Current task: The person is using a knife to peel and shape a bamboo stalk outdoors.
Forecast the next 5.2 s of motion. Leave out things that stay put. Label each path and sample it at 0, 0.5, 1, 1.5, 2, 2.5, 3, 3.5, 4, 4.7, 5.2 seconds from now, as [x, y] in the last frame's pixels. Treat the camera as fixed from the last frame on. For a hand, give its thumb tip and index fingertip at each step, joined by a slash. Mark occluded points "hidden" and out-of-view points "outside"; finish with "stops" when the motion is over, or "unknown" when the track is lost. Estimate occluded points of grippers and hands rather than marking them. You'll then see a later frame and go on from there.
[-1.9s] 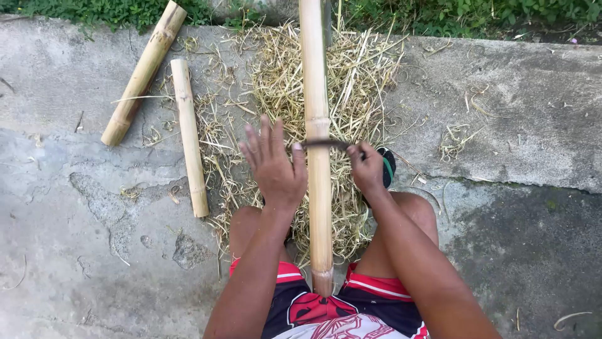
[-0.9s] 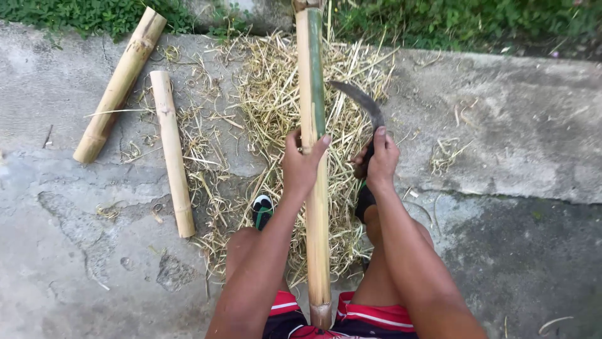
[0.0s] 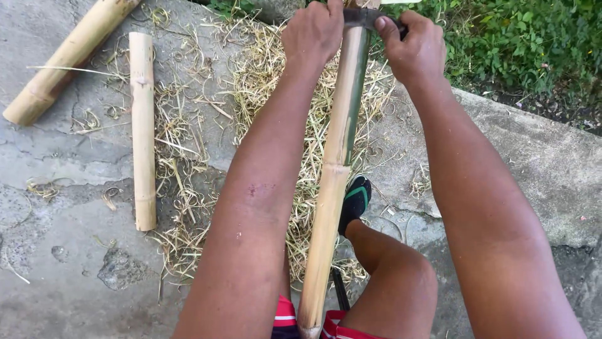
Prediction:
long partly peeled green bamboo stalk: [334, 174] [334, 174] [334, 174] [334, 174] [334, 174] [334, 174] [334, 174] [325, 182] [323, 192] [327, 182] [325, 175]
curved knife with dark handle: [369, 18] [366, 31] [365, 55] [360, 103] [355, 141] [348, 195] [344, 194] [369, 139] [387, 138] [339, 167] [330, 174]
left hand: outside/[326, 28] [329, 14]/[325, 42] [331, 39]/[327, 63] [329, 84]/[321, 104] [323, 122]/[318, 142] [318, 177]/[312, 199] [320, 178]/[314, 169] [340, 197]/[316, 176] [350, 201]/[331, 179] [346, 213]/[317, 202] [340, 211]/[310, 204]
right hand: [380, 19]/[396, 41] [374, 34]/[391, 57] [375, 57]/[391, 78] [367, 108]/[384, 125] [364, 148]/[380, 159] [355, 200]/[370, 205] [357, 202]/[364, 204] [388, 160]/[371, 169] [402, 152]/[376, 164] [350, 187]/[359, 182] [367, 171]/[362, 167]

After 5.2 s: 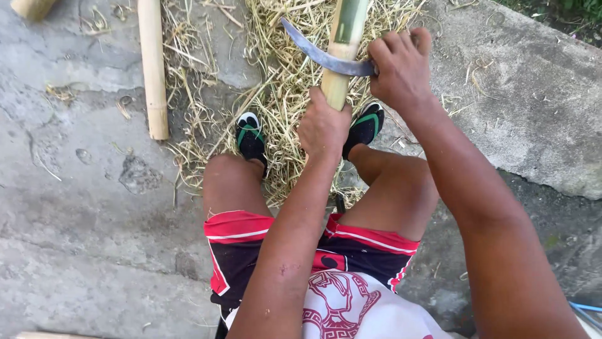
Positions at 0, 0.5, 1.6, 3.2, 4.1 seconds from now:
long partly peeled green bamboo stalk: [338, 71] [336, 70] [337, 57] [338, 67] [338, 67]
curved knife with dark handle: [342, 67] [343, 64] outside outside outside
left hand: [348, 107]/[319, 98] [346, 105]/[316, 96] [345, 97]/[318, 90] outside outside
right hand: [382, 67]/[377, 60] [378, 55]/[375, 57] [399, 22]/[413, 11] outside outside/[374, 21]

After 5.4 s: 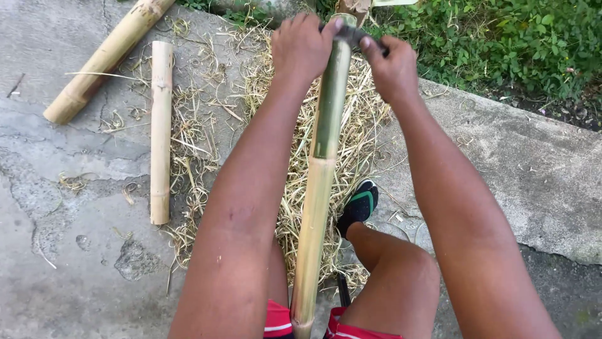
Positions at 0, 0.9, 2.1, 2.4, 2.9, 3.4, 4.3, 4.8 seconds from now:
curved knife with dark handle: [354, 36] [345, 66] [332, 132] [354, 42] [358, 31] [348, 79] [322, 196] [350, 61]
left hand: [337, 19]/[318, 31] [332, 53]/[311, 77] [313, 120]/[297, 118] [339, 28]/[318, 38] [347, 15]/[323, 28] [334, 66]/[310, 85] [306, 187]/[291, 189] [328, 50]/[315, 54]
right hand: [363, 41]/[373, 63] [353, 74]/[362, 94] [341, 136]/[345, 149] [363, 50]/[369, 69] [364, 38]/[372, 61] [352, 84]/[361, 103] [329, 197]/[339, 204] [360, 66]/[371, 82]

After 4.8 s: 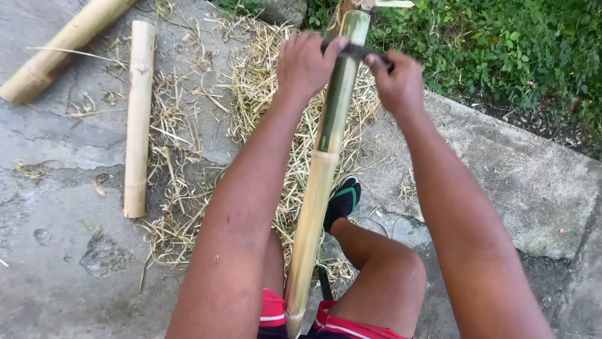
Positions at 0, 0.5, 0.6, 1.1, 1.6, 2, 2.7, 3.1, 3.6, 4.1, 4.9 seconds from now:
curved knife with dark handle: [358, 53] [368, 10] [367, 13] [354, 68] [338, 124] [328, 177] [366, 14] [355, 43] [344, 85] [324, 170] [370, 20]
right hand: [369, 59]/[376, 76] [376, 11]/[388, 30] [373, 20]/[387, 42] [361, 73]/[372, 91] [344, 130]/[356, 145] [335, 180]/[347, 190] [374, 18]/[390, 41] [362, 50]/[373, 71] [350, 91]/[360, 108] [331, 170]/[339, 180] [379, 21]/[382, 38]

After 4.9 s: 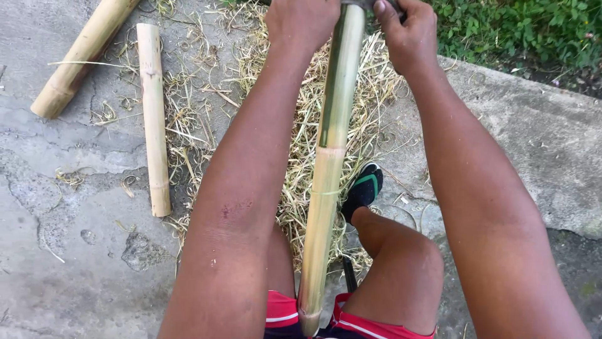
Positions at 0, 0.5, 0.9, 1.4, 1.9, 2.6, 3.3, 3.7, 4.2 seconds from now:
long partly peeled green bamboo stalk: [328, 160] [328, 160] [328, 160] [328, 160] [312, 177] [316, 157] stops
curved knife with dark handle: [367, 3] [341, 84] [334, 163] [391, 177] [374, 166] [343, 76] [347, 12] [341, 58] [331, 127]
left hand: outside [325, 73]/[301, 101] [316, 160]/[296, 170] [290, 195]/[270, 167] [335, 182]/[323, 175] [326, 52]/[299, 52] outside/[301, 10] [316, 28]/[296, 59] [302, 109]/[290, 130]
right hand: [377, 4]/[385, 21] [351, 90]/[360, 106] [342, 172]/[349, 178] [389, 195]/[375, 205] [379, 185]/[363, 196] [352, 89]/[353, 108] [358, 21]/[359, 45] [351, 69]/[352, 85] [341, 133]/[344, 148]

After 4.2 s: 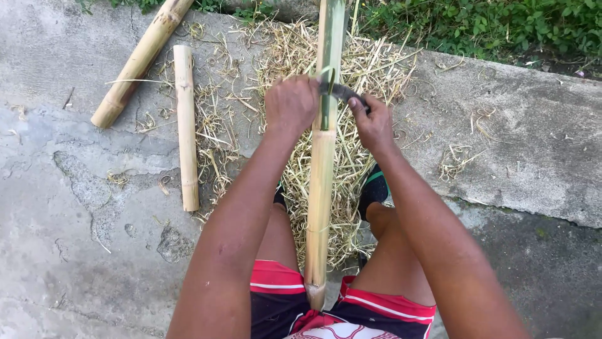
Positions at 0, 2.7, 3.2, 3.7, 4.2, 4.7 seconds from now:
curved knife with dark handle: [341, 92] outside [348, 4] [343, 20] [342, 32] [340, 42]
left hand: [314, 74]/[306, 97] outside/[313, 0] outside [314, 8]/[309, 20] [313, 19]/[309, 33] [312, 29]/[307, 45]
right hand: [350, 98]/[356, 115] outside [358, 5]/[366, 22] [353, 20]/[360, 38] [350, 32]/[359, 49] [346, 44]/[357, 61]

